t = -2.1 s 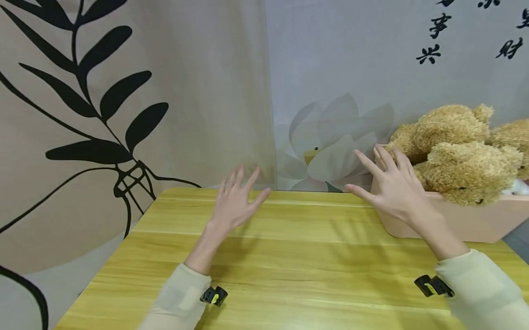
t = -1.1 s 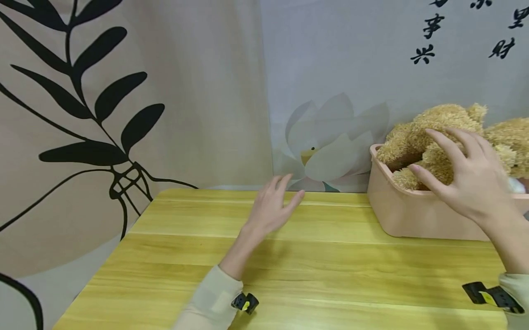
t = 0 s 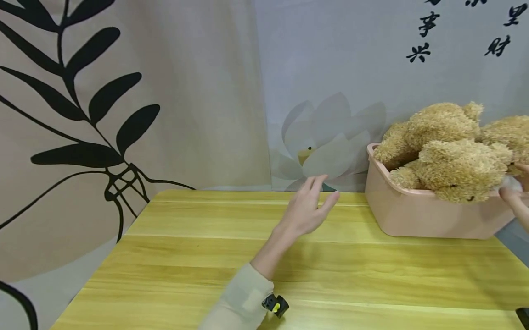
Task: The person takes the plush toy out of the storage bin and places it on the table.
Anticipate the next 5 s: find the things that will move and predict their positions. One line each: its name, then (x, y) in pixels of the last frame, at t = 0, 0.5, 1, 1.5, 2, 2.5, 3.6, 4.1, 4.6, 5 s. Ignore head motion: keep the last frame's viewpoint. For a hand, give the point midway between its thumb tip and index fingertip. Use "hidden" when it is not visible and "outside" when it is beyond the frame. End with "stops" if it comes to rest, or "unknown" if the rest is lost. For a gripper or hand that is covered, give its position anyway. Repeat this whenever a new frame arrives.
pink plastic storage bin: (440, 205) (440, 206) (445, 206) (454, 207) (435, 208) (404, 205) (377, 203) (374, 198) stops
tan teddy bear: (450, 171) (450, 171) (450, 171) (481, 169) (456, 168) (414, 166) (386, 162) (378, 153) (386, 129) (383, 110)
left hand: (328, 184) (348, 181) (383, 172) (432, 166) (433, 163) (399, 166) (370, 160) (357, 149) (349, 127) (325, 106)
right hand: (504, 169) (496, 188) (494, 191) (492, 194) (466, 196) (432, 193) (403, 191) stops

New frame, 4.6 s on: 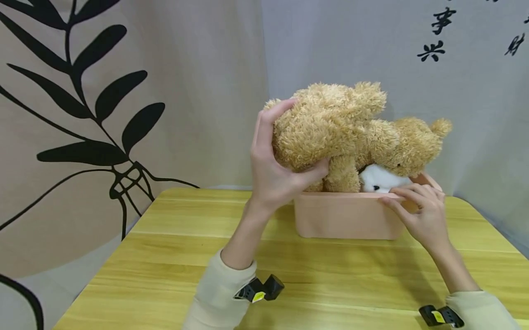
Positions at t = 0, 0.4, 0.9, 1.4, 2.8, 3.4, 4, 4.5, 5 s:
tan teddy bear: (322, 133) (305, 113) (250, 97) (228, 118) (239, 179) stops
left hand: (306, 129) (272, 106) (211, 90) (202, 100) (229, 153) (221, 148) (214, 144) (227, 137) (256, 127)

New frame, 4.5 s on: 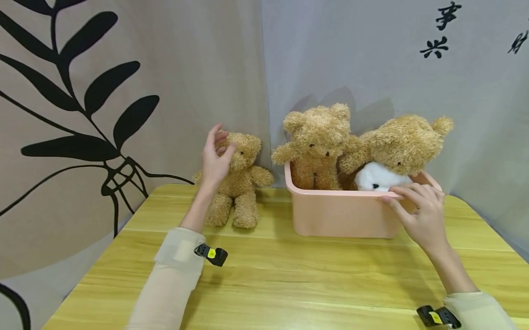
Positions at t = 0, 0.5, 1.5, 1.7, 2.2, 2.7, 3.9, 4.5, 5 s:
tan teddy bear: (317, 152) (317, 152) (319, 154) (320, 156) (324, 159) (318, 149) (245, 98) (180, 99) (164, 137)
left hand: (224, 133) (255, 123) (316, 123) (320, 129) (321, 142) (308, 129) (222, 85) (163, 83) (153, 106)

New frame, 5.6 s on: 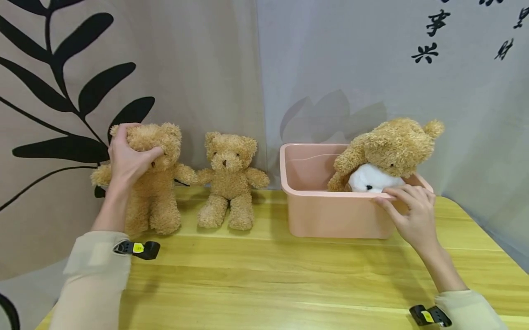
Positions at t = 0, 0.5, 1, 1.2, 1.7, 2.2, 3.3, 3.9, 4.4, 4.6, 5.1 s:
tan teddy bear: (152, 177) (160, 184) (163, 187) (163, 188) (165, 178) (173, 182) stops
left hand: (147, 137) (150, 150) (156, 157) (158, 162) (155, 152) (165, 153) (167, 154) (181, 138) (222, 136) (239, 138) (286, 147)

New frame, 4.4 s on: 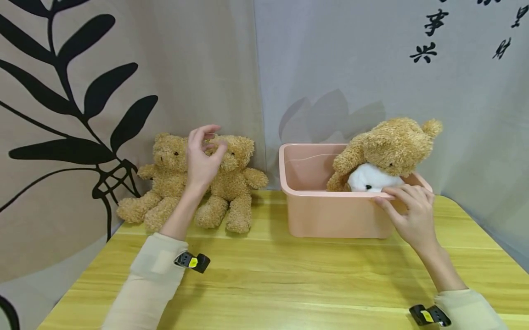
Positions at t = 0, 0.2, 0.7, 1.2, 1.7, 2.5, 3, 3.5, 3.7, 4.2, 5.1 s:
tan teddy bear: (387, 150) (387, 150) (387, 150) (387, 150) (387, 150) (378, 149) (343, 145) (325, 159) stops
left hand: (220, 136) (237, 138) (285, 147) (327, 154) (363, 145) (348, 127) (320, 117) (313, 132) (321, 138) (317, 145) (318, 150)

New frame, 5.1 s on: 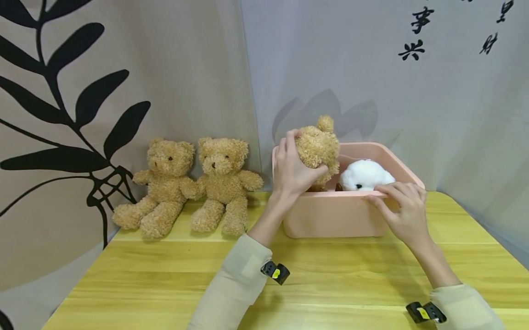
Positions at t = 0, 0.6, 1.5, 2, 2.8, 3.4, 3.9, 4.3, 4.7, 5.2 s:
tan teddy bear: (315, 159) (307, 135) (236, 109) (197, 134) (145, 169) (122, 209) (118, 247) (117, 248) (112, 251) (112, 250)
left hand: (310, 150) (296, 123) (201, 102) (156, 111) (98, 135) (96, 166) (110, 187) (117, 187) (113, 199) (118, 188)

